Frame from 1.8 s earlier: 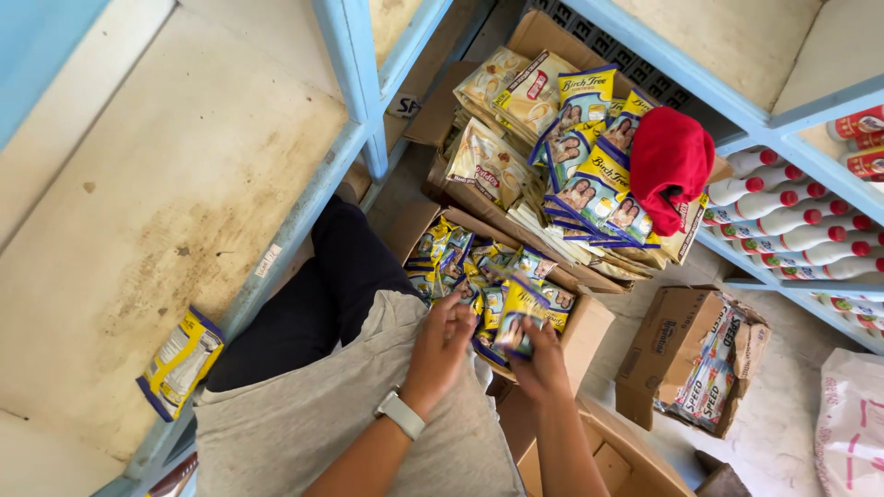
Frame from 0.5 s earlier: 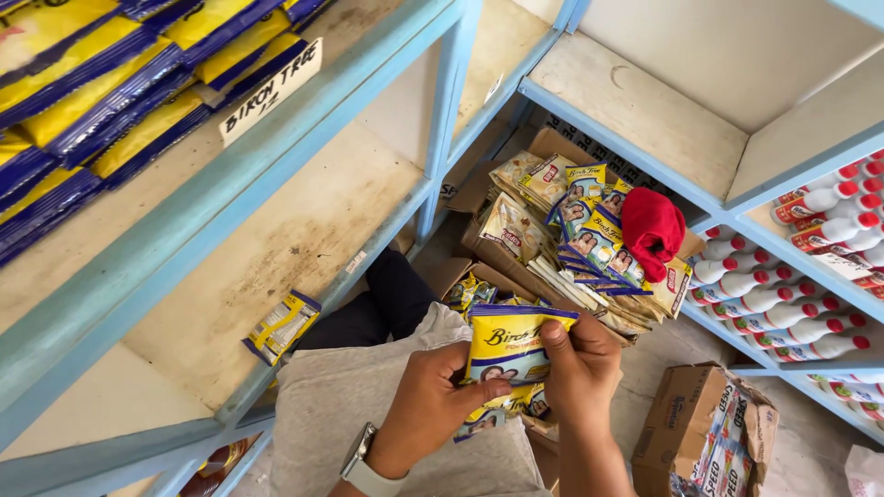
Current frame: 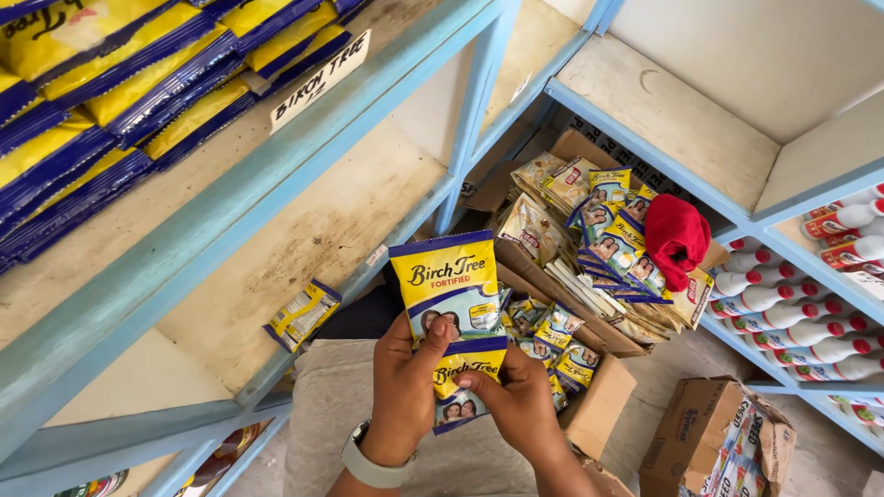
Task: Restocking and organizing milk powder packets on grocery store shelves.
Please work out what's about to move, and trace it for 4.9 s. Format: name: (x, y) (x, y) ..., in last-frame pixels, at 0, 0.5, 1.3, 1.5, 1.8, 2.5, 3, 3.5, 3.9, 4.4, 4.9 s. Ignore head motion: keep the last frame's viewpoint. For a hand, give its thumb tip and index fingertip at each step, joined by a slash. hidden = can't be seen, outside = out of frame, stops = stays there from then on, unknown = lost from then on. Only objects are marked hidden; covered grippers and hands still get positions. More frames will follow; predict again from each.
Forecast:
yellow Birch Tree twin milk sachet: (453, 329) (528, 315) (497, 327) (470, 323) (461, 310) (462, 321) (485, 312) (478, 296) (439, 343) (356, 120) outside
left hand: (442, 321)/(451, 313) (487, 360)/(480, 347) (477, 412)/(500, 341) (468, 412)/(470, 313) (470, 408)/(455, 301) (466, 419)/(457, 308) (482, 389)/(449, 314) (399, 337)/(373, 296) (351, 324)/(336, 273) outside outside
right hand: (462, 381)/(466, 355) (530, 325)/(528, 308) (518, 334)/(510, 318) (505, 349)/(497, 326) (493, 358)/(488, 345) (495, 362)/(489, 349) (508, 313)/(505, 298) (586, 287)/(575, 262) (514, 370)/(485, 329) (495, 227)/(517, 158) (229, 15)/outside

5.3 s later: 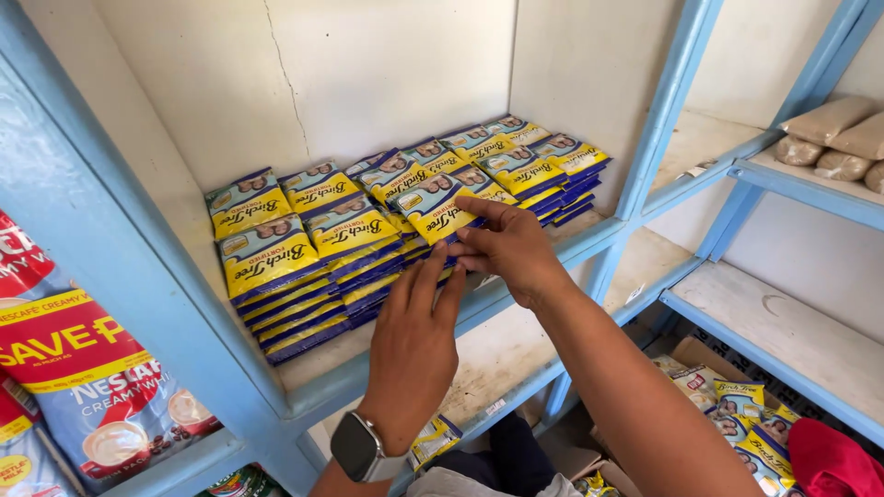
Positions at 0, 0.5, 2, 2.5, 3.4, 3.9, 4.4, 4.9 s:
yellow Birch Tree twin milk sachet: (421, 196) (404, 194) (399, 201) stops
left hand: (442, 314)/(456, 268) (447, 322)/(445, 277) (439, 319)/(444, 283) (527, 427)/(531, 406) outside outside (616, 480)/(629, 488) outside/(638, 479)
right hand: (462, 228)/(457, 202) (443, 213)/(443, 202) (375, 144)/(362, 122) (750, 418)/(726, 393) outside outside outside outside

